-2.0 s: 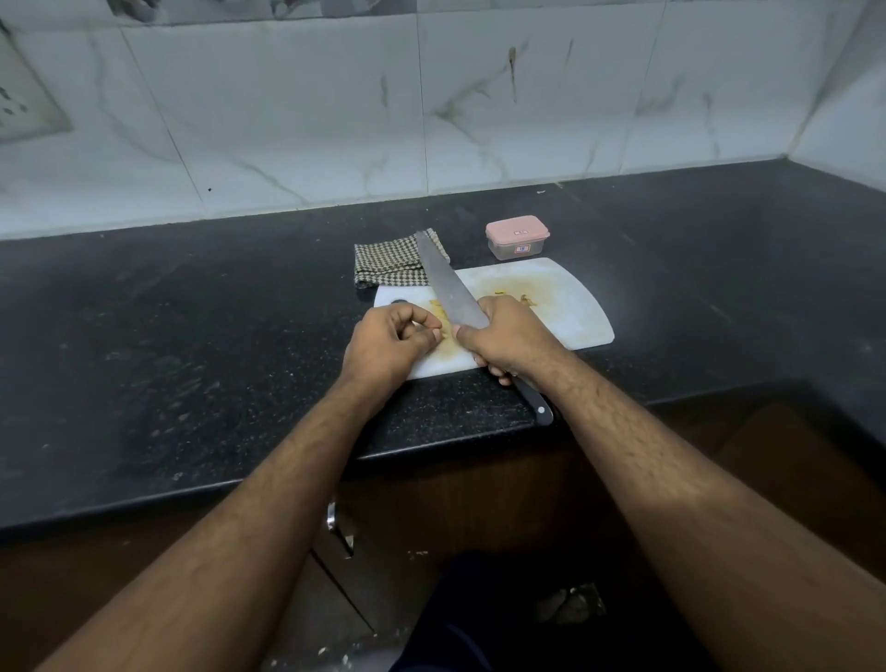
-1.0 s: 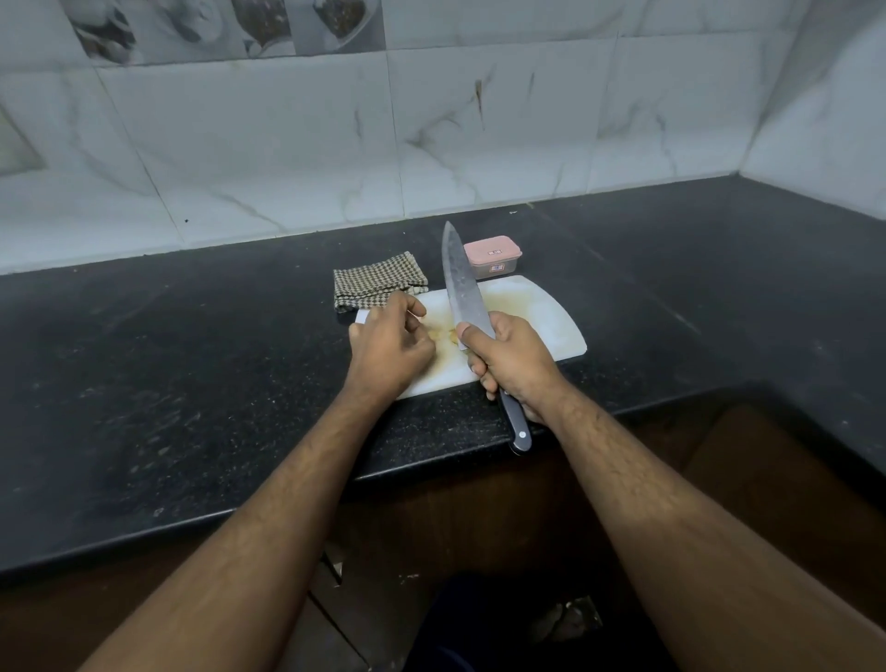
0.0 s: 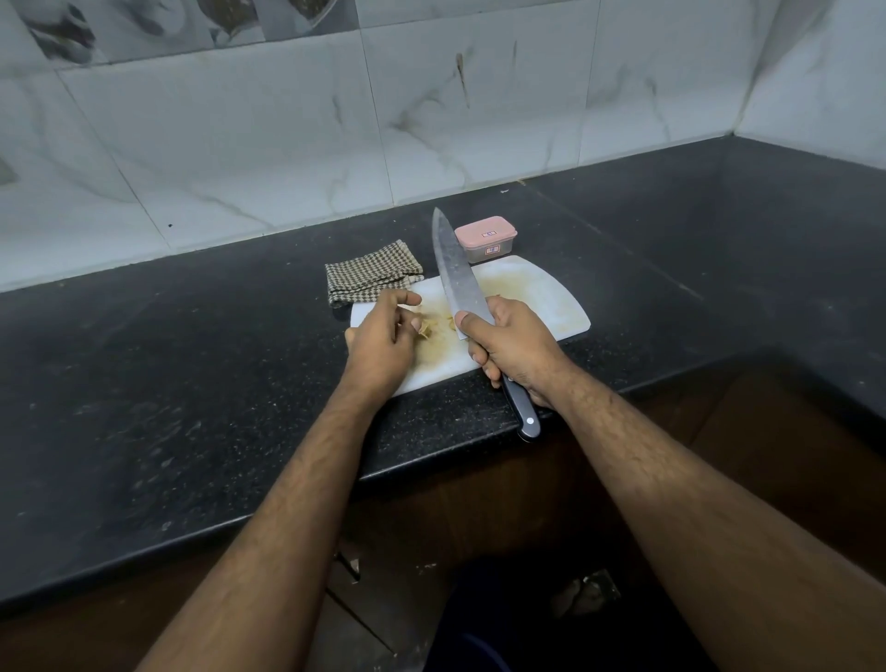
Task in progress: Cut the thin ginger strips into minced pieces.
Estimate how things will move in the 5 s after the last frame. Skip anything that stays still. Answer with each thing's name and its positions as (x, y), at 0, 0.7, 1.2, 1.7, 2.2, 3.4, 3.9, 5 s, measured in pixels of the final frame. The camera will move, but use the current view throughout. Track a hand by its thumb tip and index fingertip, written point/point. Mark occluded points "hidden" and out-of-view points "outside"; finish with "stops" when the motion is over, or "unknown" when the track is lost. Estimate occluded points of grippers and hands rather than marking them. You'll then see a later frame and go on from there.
left hand: (416, 315)/(422, 299) (424, 326)/(423, 322) (421, 317)/(426, 310) (418, 331)/(420, 314) (442, 331)/(438, 329) (407, 313)/(413, 298) (404, 312)/(415, 309) (424, 299)/(415, 285)

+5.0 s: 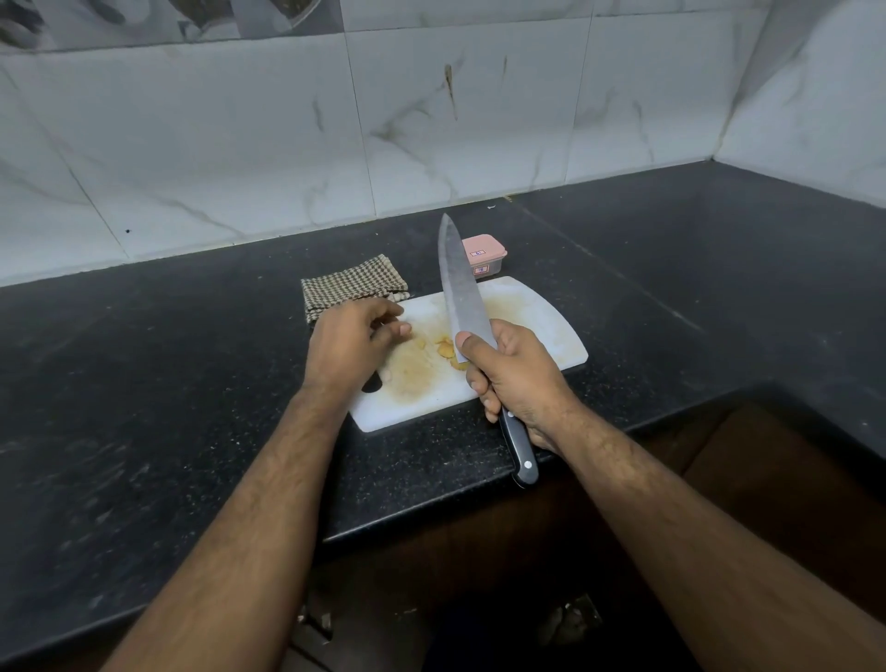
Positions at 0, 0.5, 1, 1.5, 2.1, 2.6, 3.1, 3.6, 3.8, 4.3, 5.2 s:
small stack of ginger slices: (446, 349) (459, 354) (455, 348) (445, 342) (453, 351) (445, 350) (417, 384) (419, 382) (418, 381) (430, 375) (435, 364)
left hand: (410, 323)/(400, 307) (462, 350)/(460, 334) (447, 350)/(456, 330) (421, 343)/(446, 321) (437, 351)/(453, 347) (435, 343)/(439, 326) (405, 370)/(421, 359) (417, 381)/(426, 354) (415, 382)/(423, 361) (426, 358)/(425, 358) (428, 360)/(435, 358)

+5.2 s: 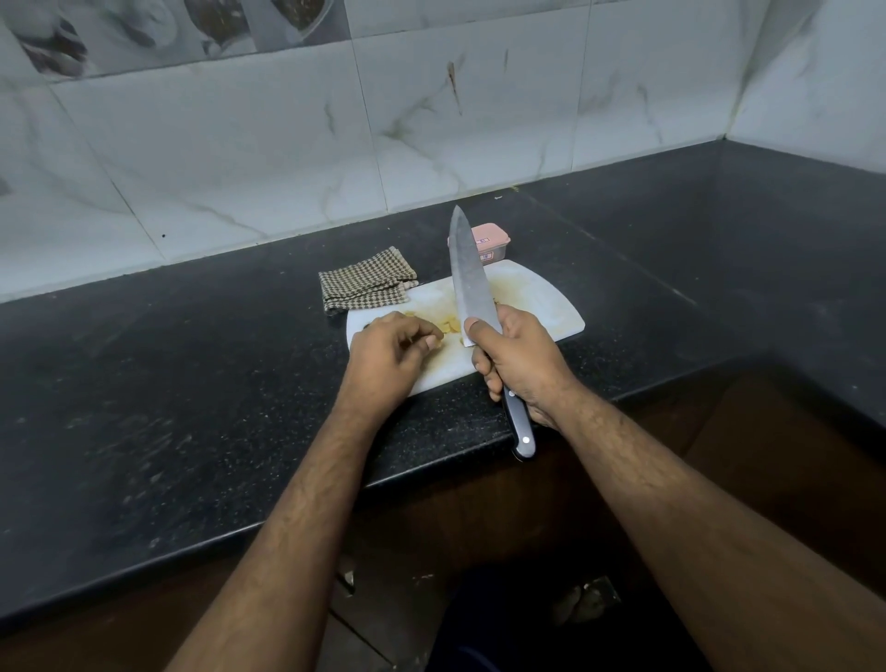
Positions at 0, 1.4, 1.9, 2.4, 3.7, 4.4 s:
chef's knife with black handle: (480, 316) (478, 317) (462, 329) (461, 345) (449, 345) (456, 342)
small stack of ginger slices: (439, 342) (427, 356) stops
left hand: (433, 339)/(441, 337) (444, 356)/(430, 348) (437, 354)/(429, 351) (433, 355)/(434, 353) (431, 352)/(430, 354) (431, 351)/(425, 352)
right hand: (470, 320)/(466, 328) (467, 322)/(462, 327) (461, 331)/(460, 345) (470, 348)/(482, 358) (462, 359)/(457, 347) (459, 352)/(467, 348)

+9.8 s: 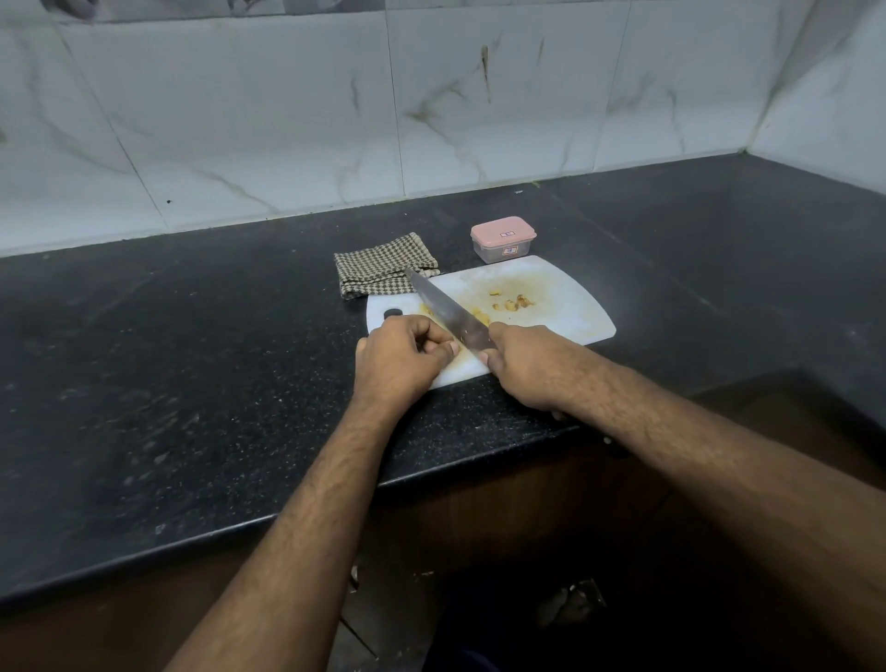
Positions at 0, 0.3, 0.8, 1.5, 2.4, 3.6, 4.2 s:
right hand: (482, 350)/(490, 349) (481, 350)/(490, 347) (483, 354)/(482, 338) stops

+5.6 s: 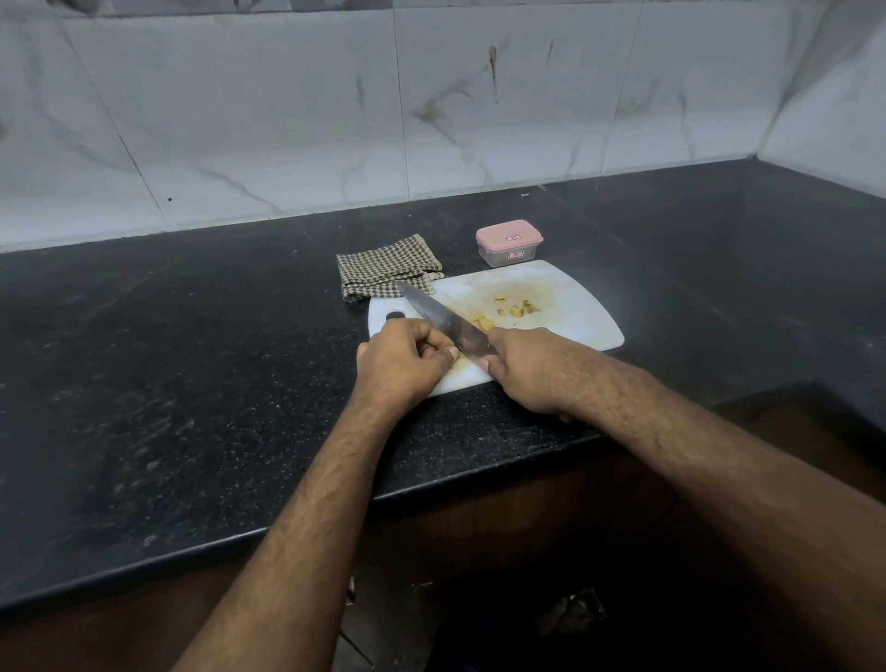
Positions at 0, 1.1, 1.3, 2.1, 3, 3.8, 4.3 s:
chef's knife with black handle: (478, 344) (473, 348) (473, 347) (486, 346) (500, 344) (518, 333) (521, 329)
small stack of ginger slices: (461, 358) (462, 357) (462, 357) (456, 353) (459, 342) (477, 322) (477, 322)
left hand: (455, 347)/(454, 353) (454, 348)/(453, 357) (451, 346)/(452, 355) (451, 333)/(454, 348) (433, 329)/(418, 295) (485, 352)/(464, 342) (470, 325)/(458, 331)
right hand: (483, 356)/(491, 357) (494, 360)/(490, 350) (494, 363)/(487, 346) (490, 349)/(501, 356) (500, 333)/(499, 358) (513, 321)/(510, 348) (517, 319)/(517, 346)

